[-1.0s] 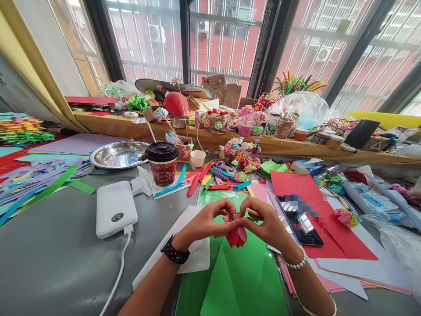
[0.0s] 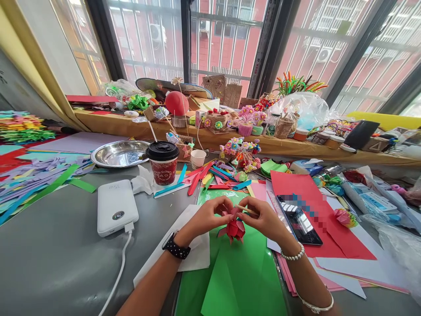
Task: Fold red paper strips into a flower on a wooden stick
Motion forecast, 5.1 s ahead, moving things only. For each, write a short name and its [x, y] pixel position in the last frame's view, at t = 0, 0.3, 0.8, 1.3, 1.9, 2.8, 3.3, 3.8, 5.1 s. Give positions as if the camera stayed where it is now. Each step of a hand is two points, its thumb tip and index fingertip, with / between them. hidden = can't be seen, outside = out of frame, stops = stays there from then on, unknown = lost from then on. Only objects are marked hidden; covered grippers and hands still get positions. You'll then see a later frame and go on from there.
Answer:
red and pink paper flower: [235, 227] [234, 225] [234, 224] [233, 224] [234, 223] [235, 210] [232, 211] [232, 210] [228, 220]
left hand: [237, 216]/[234, 214] [237, 214]/[231, 213] [234, 213]/[233, 211] [231, 215]/[232, 212] [230, 214]/[231, 212] [237, 213]/[236, 201] [240, 220]/[240, 207] [240, 218]/[239, 206] [231, 203]/[232, 206]
right hand: [237, 215]/[239, 213] [236, 212]/[237, 212] [237, 210]/[237, 212] [237, 210]/[237, 212] [239, 210]/[238, 210] [244, 202]/[243, 203] [241, 206]/[237, 200] [241, 207]/[236, 202] [241, 211]/[233, 210]

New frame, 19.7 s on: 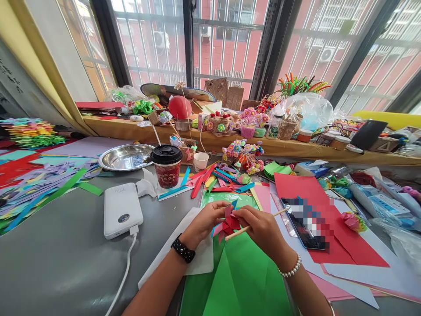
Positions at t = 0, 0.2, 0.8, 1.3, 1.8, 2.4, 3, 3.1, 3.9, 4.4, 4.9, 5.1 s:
red and pink paper flower: [229, 223] [228, 222] [224, 218] [229, 218] [232, 220] [231, 207] [233, 206] [236, 205] [236, 203] [236, 206] stops
thin wooden stick: [257, 224] [257, 226] [257, 227] [263, 225] [254, 210] [256, 195] [251, 203] [254, 203] [265, 216] stops
left hand: [235, 209]/[233, 209] [234, 209]/[232, 208] [230, 202]/[227, 202] [231, 202]/[232, 201] [234, 201]/[234, 208] [233, 200]/[234, 193] [237, 213]/[237, 204] [241, 217]/[236, 204] [242, 214]/[239, 193] [240, 216]/[239, 193] [240, 213]/[236, 196] [240, 213]/[235, 195]
right hand: [238, 217]/[234, 216] [238, 219]/[234, 218] [240, 222]/[228, 212] [246, 215]/[236, 205] [243, 208]/[241, 205] [258, 197]/[253, 204] [242, 207]/[244, 212] [245, 207]/[245, 211] [240, 209]/[239, 208] [240, 212]/[236, 214] [243, 207]/[238, 212] [245, 205]/[239, 213]

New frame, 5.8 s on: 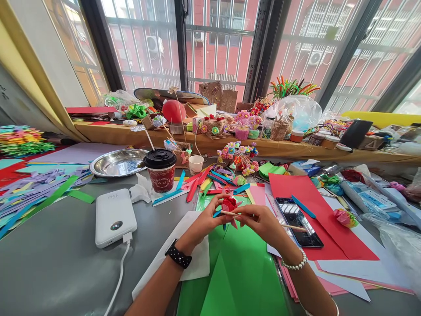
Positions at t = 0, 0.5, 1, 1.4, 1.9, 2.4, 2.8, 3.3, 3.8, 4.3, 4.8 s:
left hand: [234, 216]/[232, 198] [231, 212]/[229, 196] [231, 217]/[231, 218] [229, 214]/[232, 217] [229, 215]/[231, 216] [227, 215]/[230, 216] [227, 215]/[231, 217] [230, 214]/[222, 193] [235, 216]/[230, 193] [234, 215]/[231, 194] [236, 216]/[233, 196]
right hand: [236, 216]/[229, 214] [238, 210]/[233, 211] [233, 218]/[231, 221] [231, 216]/[234, 221] [233, 215]/[231, 218] [232, 214]/[234, 221] [231, 215]/[232, 220] [234, 210]/[233, 216] stops

